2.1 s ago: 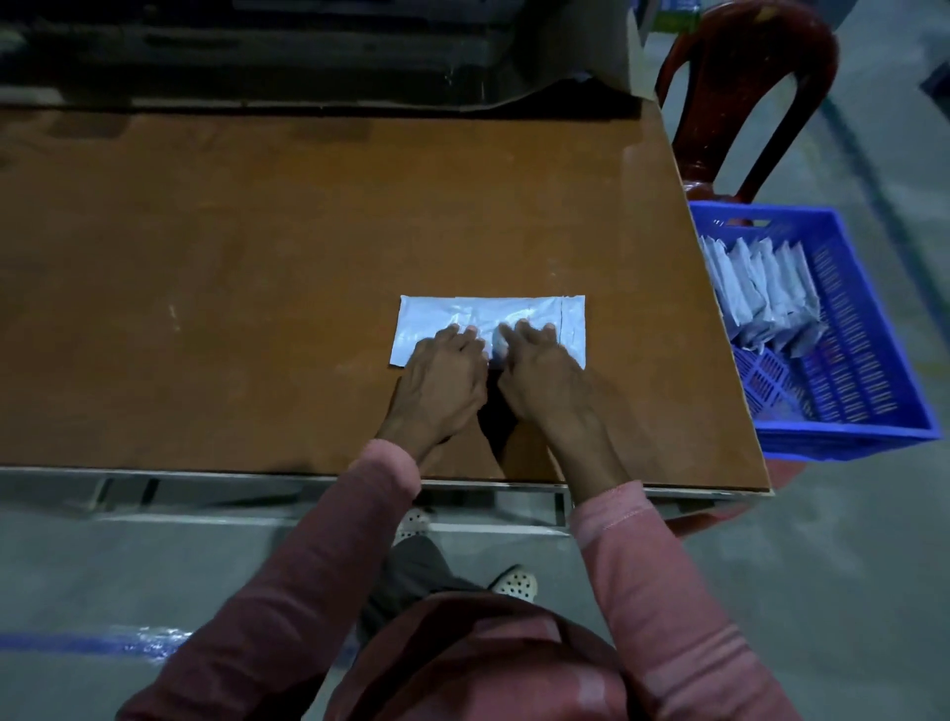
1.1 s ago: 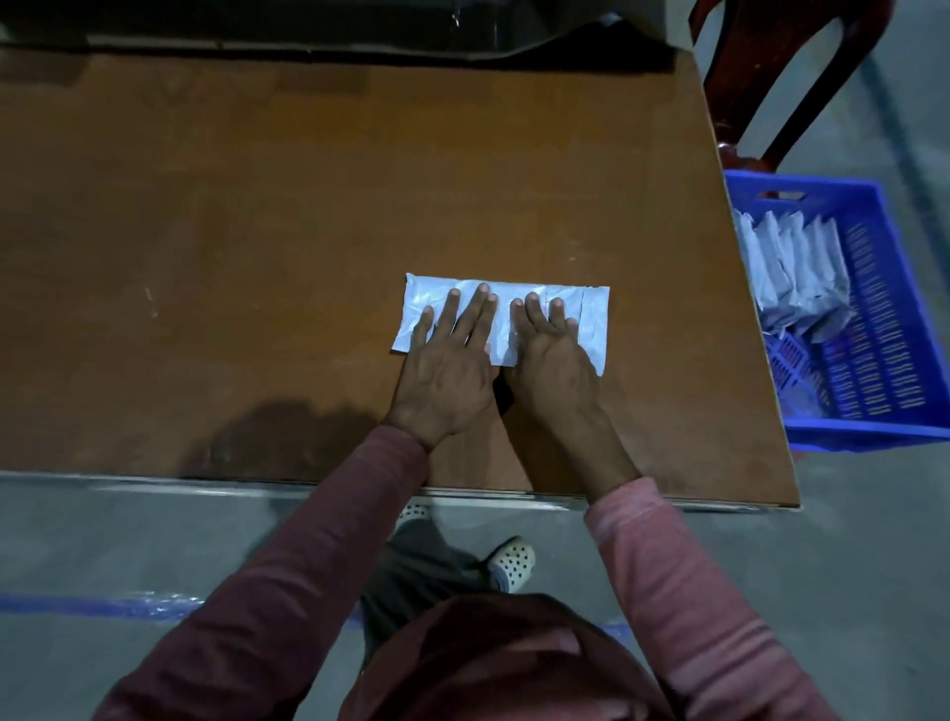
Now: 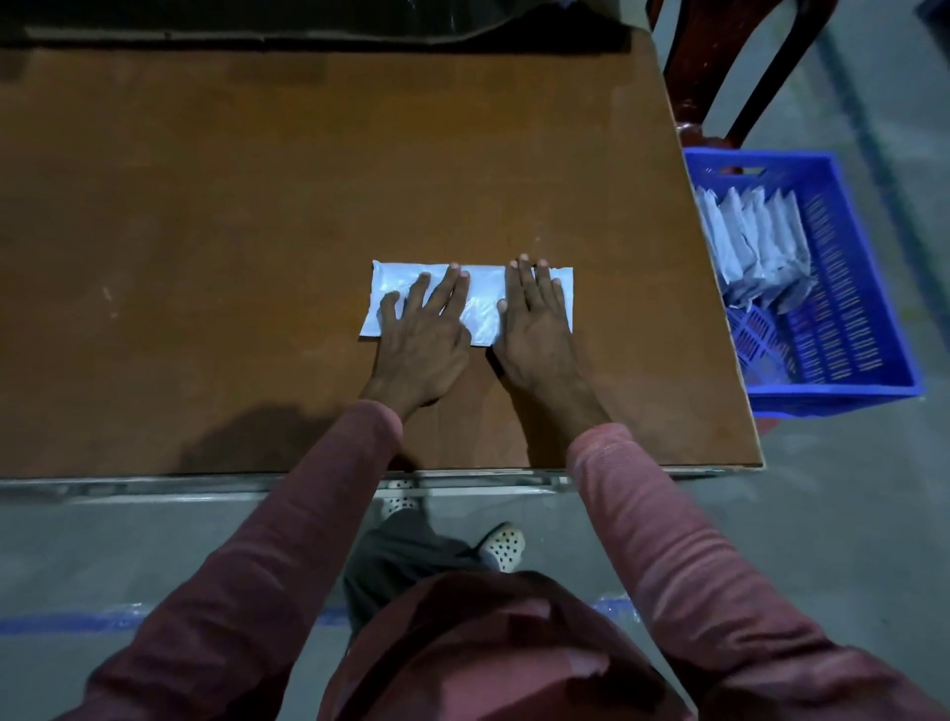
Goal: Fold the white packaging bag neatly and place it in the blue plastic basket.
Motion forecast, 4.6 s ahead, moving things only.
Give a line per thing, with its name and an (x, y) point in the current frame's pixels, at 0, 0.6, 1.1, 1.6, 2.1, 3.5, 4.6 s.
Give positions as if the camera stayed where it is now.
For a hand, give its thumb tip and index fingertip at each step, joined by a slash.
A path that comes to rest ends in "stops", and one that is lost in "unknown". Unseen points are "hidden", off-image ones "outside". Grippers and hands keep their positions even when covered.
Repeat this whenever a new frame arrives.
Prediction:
left hand: (458, 324)/(460, 279) (479, 299)/(479, 260) (457, 300)/(455, 259) (457, 321)/(449, 274) (446, 273)/(435, 236) (452, 308)/(439, 262) (455, 377)/(465, 343)
right hand: (508, 305)/(518, 276) (510, 301)/(520, 267) (509, 302)/(521, 268) (517, 327)/(537, 281) (486, 277)/(498, 241) (500, 303)/(521, 273) (508, 378)/(511, 346)

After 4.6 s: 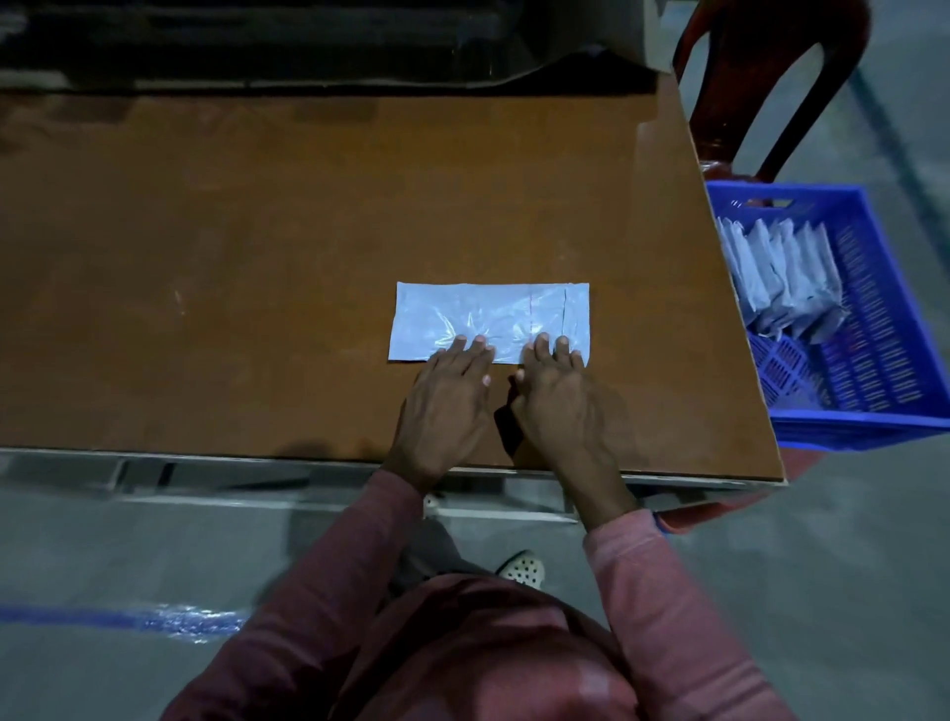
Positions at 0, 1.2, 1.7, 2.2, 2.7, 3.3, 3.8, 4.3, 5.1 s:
white packaging bag: (490, 323) (492, 321) (493, 320) (491, 321) (486, 320) (839, 332) outside outside (900, 258)
left hand: (478, 379)/(489, 349) (502, 340)/(508, 303) (503, 339)/(507, 298) (497, 331)/(496, 291) (475, 333)/(479, 300) (802, 328)/(825, 244) (851, 384)/(863, 348) (853, 323)/(857, 305) (801, 278)/(809, 281)
right hand: (528, 384)/(532, 355) (531, 329)/(531, 320) (536, 320)/(543, 303) (536, 319)/(547, 302) (534, 306)/(558, 273) (858, 398)/(867, 398) outside outside (915, 286)/(915, 288)

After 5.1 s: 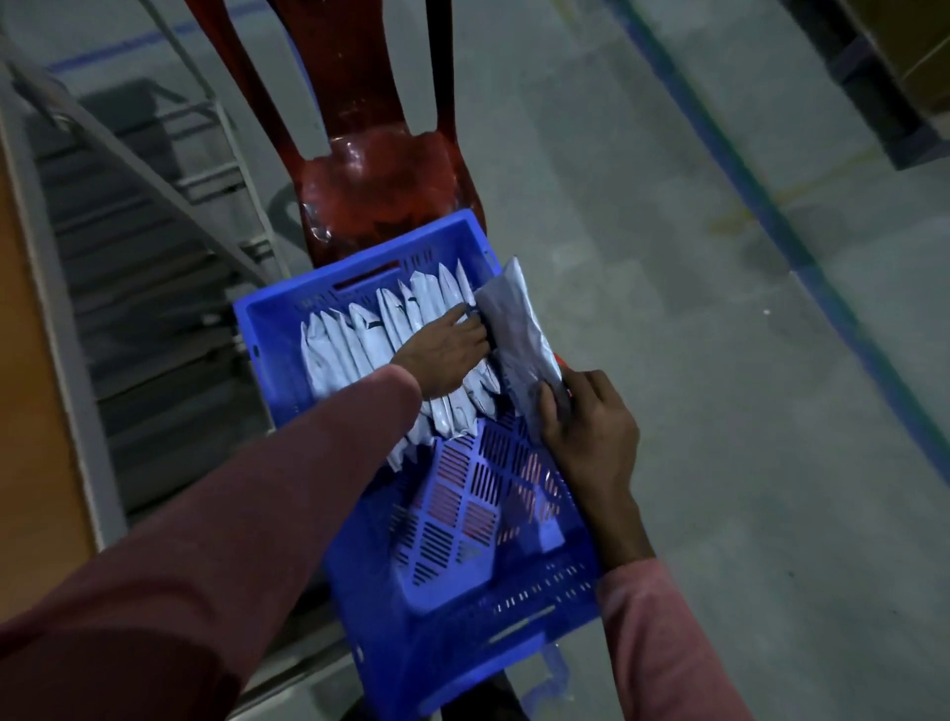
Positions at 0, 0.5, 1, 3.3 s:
white packaging bag: (524, 349) (516, 345) (471, 318) (478, 339)
left hand: (457, 363)/(476, 350) (446, 360)/(476, 328) (426, 360)/(465, 320) (416, 474)/(417, 479)
right hand: (555, 385)/(561, 379) (550, 392)/(554, 386) (480, 342)/(485, 348) (487, 468)/(458, 462)

